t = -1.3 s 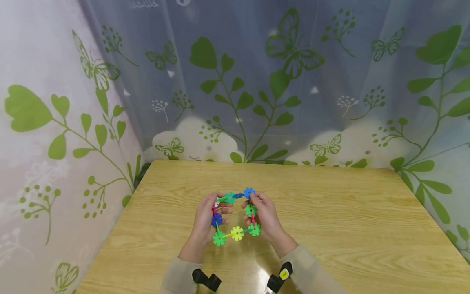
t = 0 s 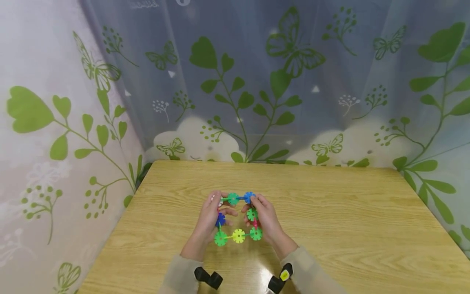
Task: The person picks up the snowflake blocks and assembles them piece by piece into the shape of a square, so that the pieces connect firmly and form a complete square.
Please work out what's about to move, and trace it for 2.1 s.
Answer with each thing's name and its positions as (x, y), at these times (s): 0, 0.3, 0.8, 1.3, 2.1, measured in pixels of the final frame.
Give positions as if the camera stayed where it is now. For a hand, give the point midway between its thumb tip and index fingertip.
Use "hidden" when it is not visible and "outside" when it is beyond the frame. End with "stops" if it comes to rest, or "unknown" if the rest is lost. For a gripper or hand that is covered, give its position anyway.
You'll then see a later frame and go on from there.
multicolored snowflake block square frame: (236, 218) (240, 218) (244, 220) (245, 222) (251, 223)
blue snowflake block: (242, 198) (245, 198) (251, 201) (253, 203) (256, 207)
left hand: (225, 191) (228, 192) (233, 194) (236, 196) (238, 197)
right hand: (248, 197) (251, 197) (256, 199) (258, 198) (264, 200)

